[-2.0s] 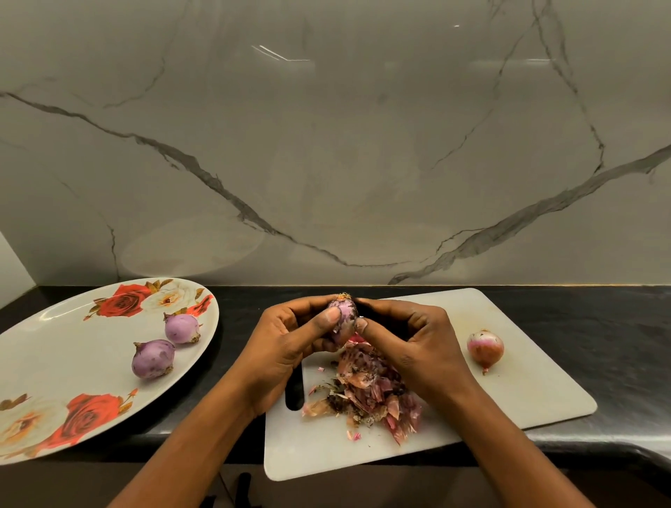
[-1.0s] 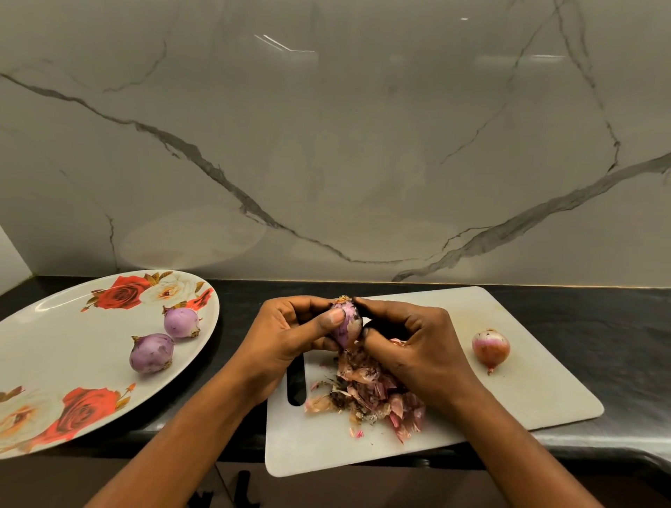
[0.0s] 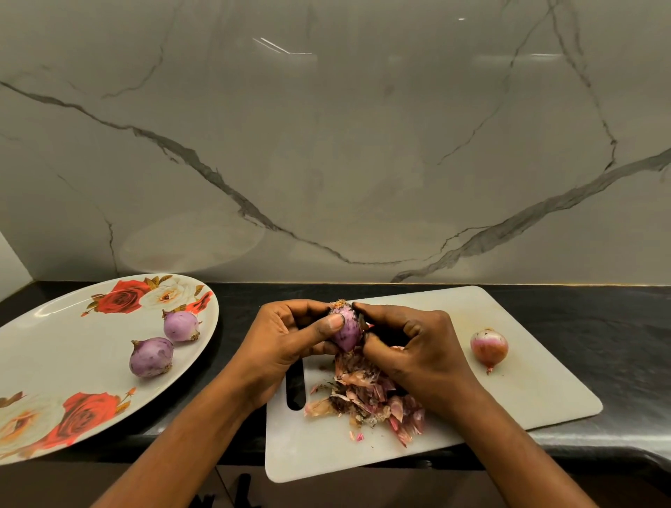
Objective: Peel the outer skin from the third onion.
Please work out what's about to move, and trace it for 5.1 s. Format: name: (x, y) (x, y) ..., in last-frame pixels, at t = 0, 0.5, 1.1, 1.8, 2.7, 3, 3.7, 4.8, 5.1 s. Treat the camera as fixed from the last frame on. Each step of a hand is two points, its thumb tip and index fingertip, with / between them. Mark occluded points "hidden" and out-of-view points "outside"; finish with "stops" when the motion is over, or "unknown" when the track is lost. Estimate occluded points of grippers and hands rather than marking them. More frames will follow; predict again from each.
small purple onion: (346, 325) (341, 317) (336, 312) (346, 324) stops
left hand: (335, 322)/(342, 310) (326, 314)/(338, 299) (324, 307)/(339, 291) (338, 326)/(348, 303) (336, 328)/(349, 303) (337, 331)/(347, 302) (335, 327)/(345, 299) stops
right hand: (365, 333)/(355, 299) (361, 333)/(359, 299) (378, 316)/(377, 302) (361, 330)/(359, 303) (374, 326)/(367, 309) stops

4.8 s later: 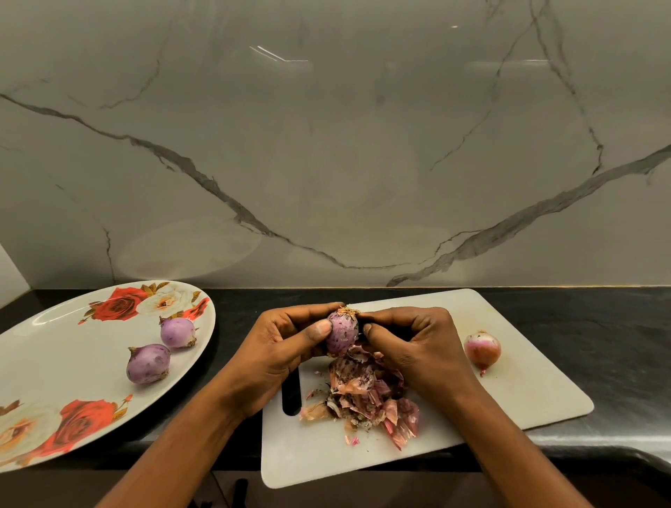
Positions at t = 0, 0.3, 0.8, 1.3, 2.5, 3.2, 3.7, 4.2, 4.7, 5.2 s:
small purple onion: (342, 331) (342, 332) (342, 333) (342, 334) (335, 325) (333, 330) (330, 324) (331, 322) (329, 319) (332, 323)
left hand: (324, 327)/(338, 304) (325, 329)/(341, 306) (326, 331)/(341, 307) (327, 331)/(344, 307) (329, 326)/(338, 306) (334, 332)/(335, 314) (330, 326)/(330, 307) (328, 326)/(330, 305) (324, 319)/(329, 294) (337, 343)/(328, 300)
right hand: (368, 328)/(361, 314) (364, 330)/(359, 316) (361, 329)/(357, 318) (363, 326)/(358, 320) (351, 340)/(349, 304) (343, 344)/(340, 309) (351, 338)/(348, 310) (363, 326)/(360, 317) (374, 324)/(372, 310) (356, 332)/(352, 309)

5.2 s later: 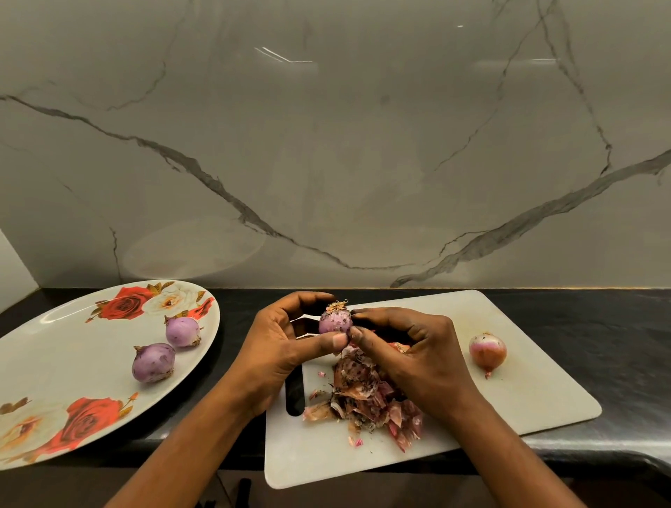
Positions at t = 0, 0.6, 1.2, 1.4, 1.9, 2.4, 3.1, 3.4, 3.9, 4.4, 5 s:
left hand: (340, 344)/(332, 300) (341, 345)/(331, 298) (347, 341)/(332, 298) (334, 331)/(332, 297) (319, 322)/(335, 292) (332, 335)/(345, 304) (329, 336)/(343, 305) (329, 334)/(345, 305) (328, 334)/(346, 305) (342, 345)/(351, 305) (337, 332)/(339, 298)
right hand: (360, 333)/(356, 310) (370, 324)/(366, 312) (370, 319)/(367, 314) (376, 314)/(375, 311) (383, 326)/(365, 318) (360, 332)/(357, 315) (364, 330)/(358, 317) (370, 327)/(361, 318) (369, 327)/(361, 318) (373, 320)/(367, 318) (363, 328)/(358, 311)

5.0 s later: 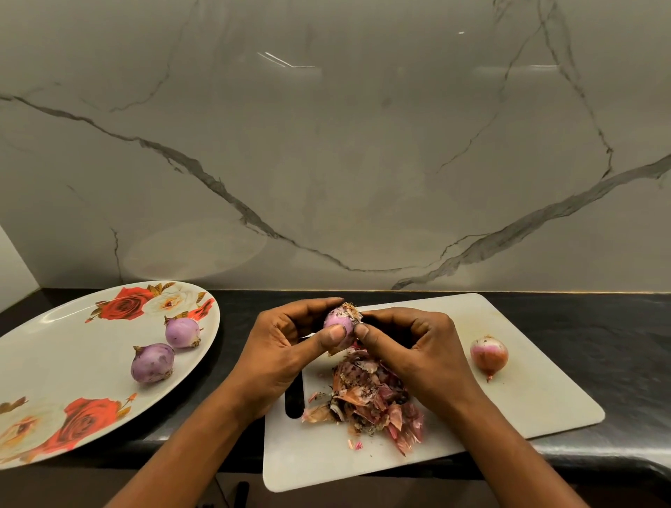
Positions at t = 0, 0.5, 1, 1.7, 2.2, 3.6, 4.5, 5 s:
left hand: (337, 333)/(339, 299) (332, 328)/(319, 315) (338, 325)/(320, 312) (338, 331)/(319, 319) (333, 323)/(315, 317) (324, 313)/(334, 294) (329, 319)/(345, 302) (328, 320)/(348, 306)
right hand: (363, 329)/(359, 312) (349, 348)/(349, 312) (356, 341)/(349, 312) (358, 340)/(350, 318) (350, 347)/(346, 315) (349, 342)/(352, 302) (359, 332)/(359, 304) (369, 324)/(362, 316)

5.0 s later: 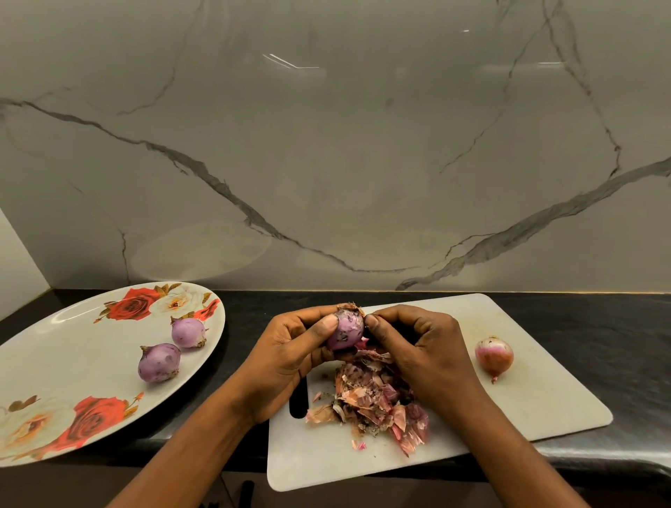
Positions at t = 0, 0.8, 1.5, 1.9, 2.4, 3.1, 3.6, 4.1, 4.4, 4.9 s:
right hand: (373, 324)/(366, 317) (372, 326)/(367, 329) (373, 329)/(369, 326) (360, 338)/(357, 313) (361, 337)/(360, 310) (371, 333)/(365, 316) (362, 339)/(361, 321) (363, 337)/(361, 324) (369, 332)/(365, 326) (380, 324)/(369, 320)

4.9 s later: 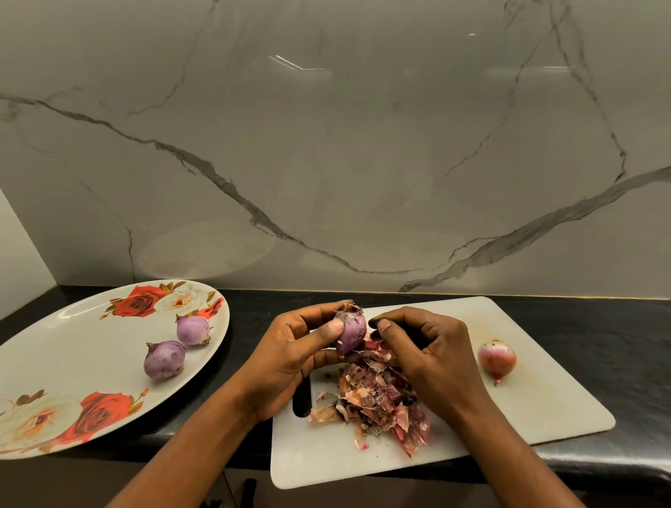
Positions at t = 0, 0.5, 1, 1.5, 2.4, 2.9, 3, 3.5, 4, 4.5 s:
left hand: (337, 325)/(350, 303) (347, 348)/(351, 307) (349, 348)/(353, 310) (353, 342)/(357, 310) (347, 349)/(342, 306) (350, 358)/(346, 311) stops
right hand: (384, 325)/(373, 321) (377, 330)/(370, 316) (371, 333)/(366, 308) (382, 328)/(375, 309) (377, 331)/(374, 311) (366, 335)/(362, 316) (366, 336)/(363, 316) (371, 332)/(366, 317) stops

